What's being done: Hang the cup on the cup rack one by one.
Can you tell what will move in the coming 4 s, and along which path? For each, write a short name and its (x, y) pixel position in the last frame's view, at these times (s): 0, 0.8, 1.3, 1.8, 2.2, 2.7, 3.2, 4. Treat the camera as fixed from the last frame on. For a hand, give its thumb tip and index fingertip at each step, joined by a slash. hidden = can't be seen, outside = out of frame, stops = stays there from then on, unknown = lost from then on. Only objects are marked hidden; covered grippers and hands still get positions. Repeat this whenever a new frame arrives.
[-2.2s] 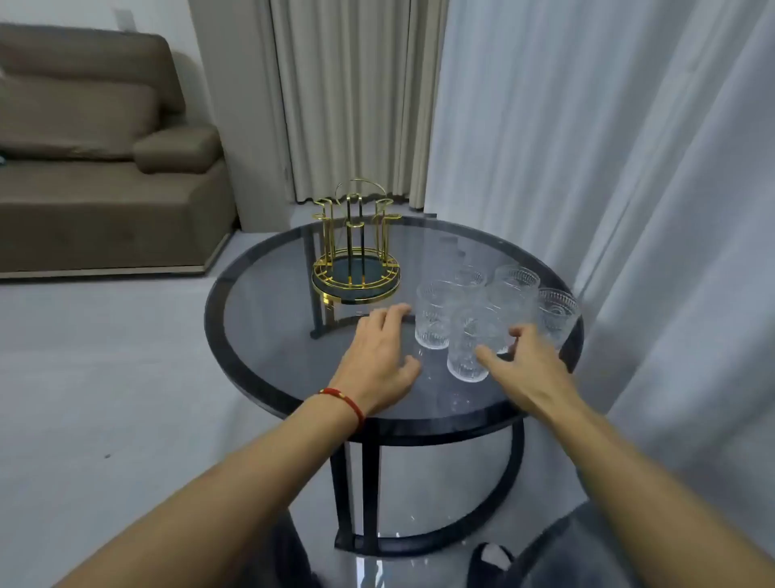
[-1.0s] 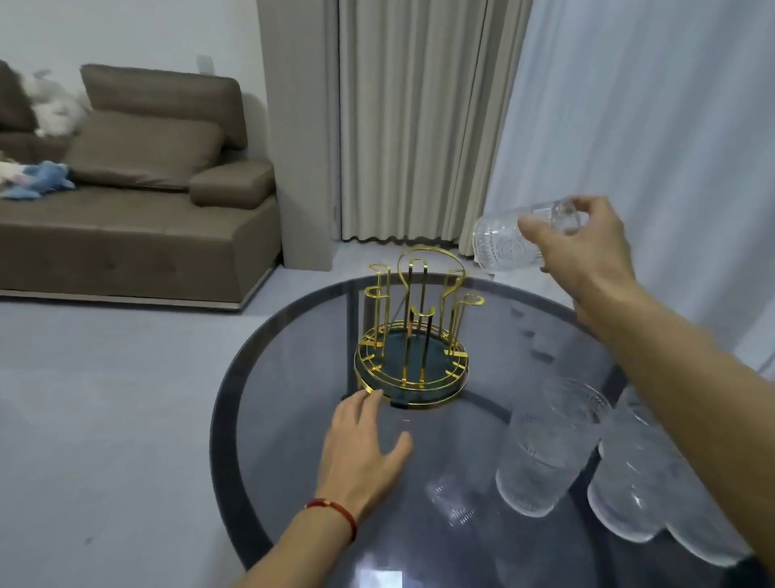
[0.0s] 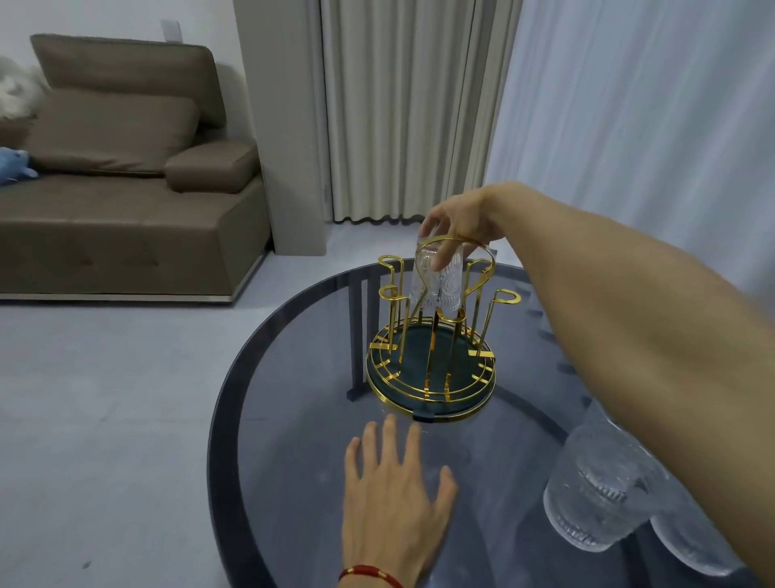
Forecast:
clear ribbed glass cup: (599, 489) (599, 489) (599, 489) (560, 512) (521, 479) (568, 213) (381, 233) (389, 296)
left hand: (448, 463)/(417, 413) (448, 466)/(429, 407) (517, 490)/(502, 428) (631, 568)/(584, 447) (525, 486)/(512, 431) (451, 458)/(425, 392) (447, 465)/(424, 403) (440, 462)/(419, 434)
right hand: (439, 270)/(423, 242) (512, 241)/(496, 242) (601, 523)/(558, 416) (543, 582)/(511, 438) (549, 473)/(537, 407) (579, 194)/(607, 150) (366, 215)/(370, 181) (397, 286)/(369, 249)

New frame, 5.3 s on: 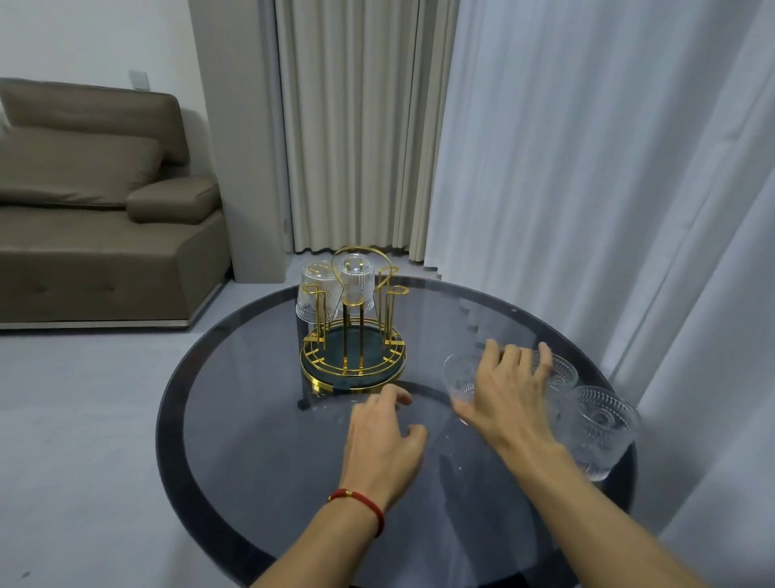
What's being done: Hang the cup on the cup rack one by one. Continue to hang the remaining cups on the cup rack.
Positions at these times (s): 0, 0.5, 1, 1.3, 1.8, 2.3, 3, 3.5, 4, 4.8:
clear ribbed glass cup: (467, 383) (389, 393) (453, 337) (437, 265) (397, 272) (393, 289) stops
clear ribbed glass cup: (521, 433) (521, 433) (521, 433) (521, 433) (521, 433) (521, 433) (521, 433) (522, 421) (416, 430) (412, 316)
left hand: (416, 421)/(412, 394) (411, 388)/(390, 359) (370, 397)/(358, 361) (371, 406)/(350, 363) (370, 406)/(348, 364) (367, 407)/(351, 364) (377, 414)/(366, 378) (443, 431)/(433, 391) (436, 420)/(416, 392) (354, 409)/(346, 365)
right hand: (457, 400)/(493, 364) (379, 430)/(384, 350) (448, 319)/(487, 301) (434, 249)/(467, 232) (391, 259)/(404, 237) (389, 290)/(383, 263) (525, 400)/(540, 378) (505, 438)/(535, 371) (402, 463)/(413, 373) (422, 305)/(449, 271)

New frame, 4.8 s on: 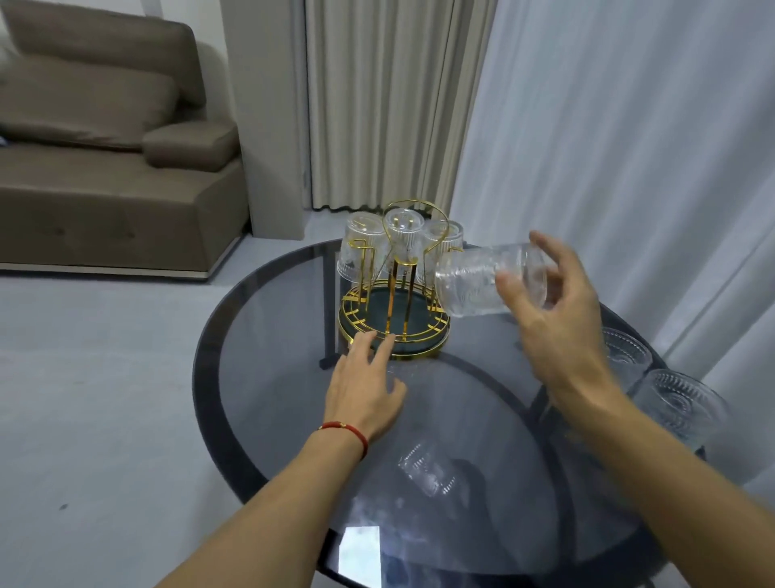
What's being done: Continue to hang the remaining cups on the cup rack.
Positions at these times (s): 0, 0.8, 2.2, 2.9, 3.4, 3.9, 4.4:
clear ribbed glass cup: (489, 280) (360, 256) (362, 273) stops
clear ribbed glass cup: (676, 412) (676, 412) (672, 417) (510, 400) (514, 337) (473, 247) (447, 280)
left hand: (399, 377)/(389, 330) (413, 389)/(392, 336) (497, 409)/(499, 379) (540, 383)/(504, 353) (431, 348)/(423, 326) (436, 388)/(414, 336) (439, 390)/(421, 339)
right hand: (502, 269)/(533, 230) (350, 237)/(382, 214) (627, 400)/(729, 382) (486, 439)/(495, 340) (518, 322)/(539, 302) (466, 226)/(504, 201) (421, 271)/(456, 233)

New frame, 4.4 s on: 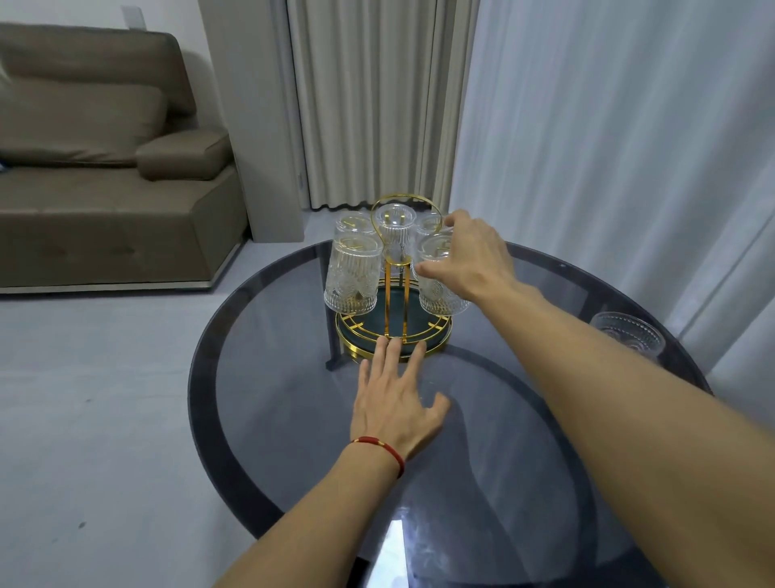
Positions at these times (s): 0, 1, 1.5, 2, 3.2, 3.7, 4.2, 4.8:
clear ribbed glass cup: (441, 274) (445, 283) (445, 283) (445, 283) (445, 283) (446, 282) (454, 284) (452, 284)
clear ribbed glass cup: (625, 341) (615, 356) (467, 373) (435, 267) (395, 291) stops
left hand: (440, 390)/(419, 337) (467, 397)/(460, 339) (454, 341)/(454, 343) (421, 386)/(405, 341) (433, 383)/(412, 332) (432, 391)/(411, 338) stops
right hand: (413, 267)/(447, 224) (586, 357)/(652, 348) (451, 399)/(472, 327) (420, 254)/(454, 205) (396, 237)/(406, 236) (426, 273)/(453, 230) (441, 269)/(448, 242) (455, 268)/(451, 244)

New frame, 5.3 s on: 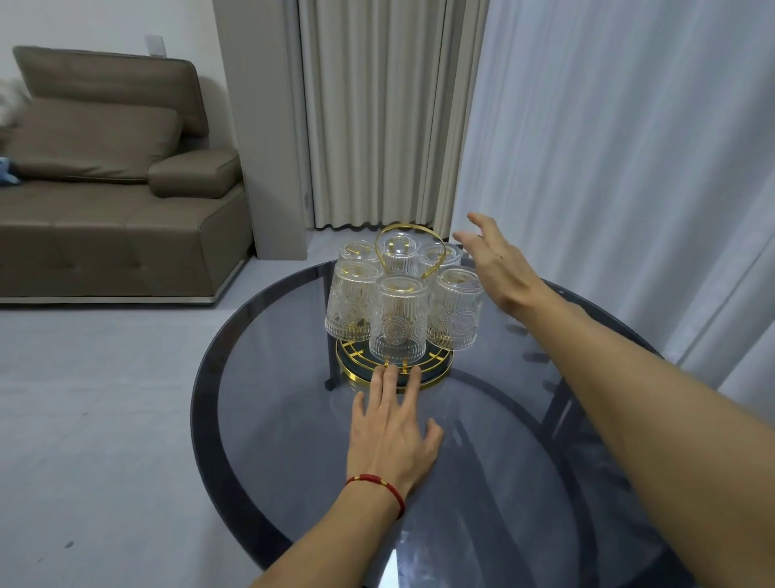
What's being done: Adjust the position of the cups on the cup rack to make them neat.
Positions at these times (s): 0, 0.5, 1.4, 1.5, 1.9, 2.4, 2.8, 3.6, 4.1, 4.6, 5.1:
right hand: (465, 230)/(465, 220) (454, 210)/(429, 251) (438, 194)/(417, 224) (414, 196)/(404, 227) (401, 185)/(392, 248) (391, 184)/(396, 224) (389, 184)/(396, 218) (371, 208)/(395, 243) (365, 214)/(379, 248) (370, 204)/(376, 228) (363, 202)/(370, 237)

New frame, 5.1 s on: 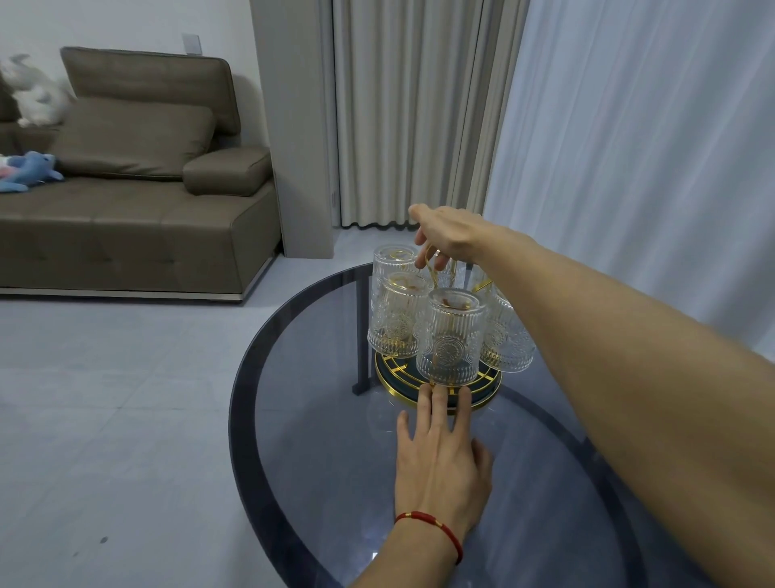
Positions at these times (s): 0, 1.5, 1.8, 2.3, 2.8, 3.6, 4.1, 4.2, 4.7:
right hand: (414, 209)/(417, 245) (381, 297)/(418, 268) (378, 301)/(415, 282) (382, 307)/(404, 270) (451, 263)/(454, 268) (434, 342)/(440, 279) (503, 321)/(518, 276) (503, 318)/(521, 272) (444, 328)/(448, 275)

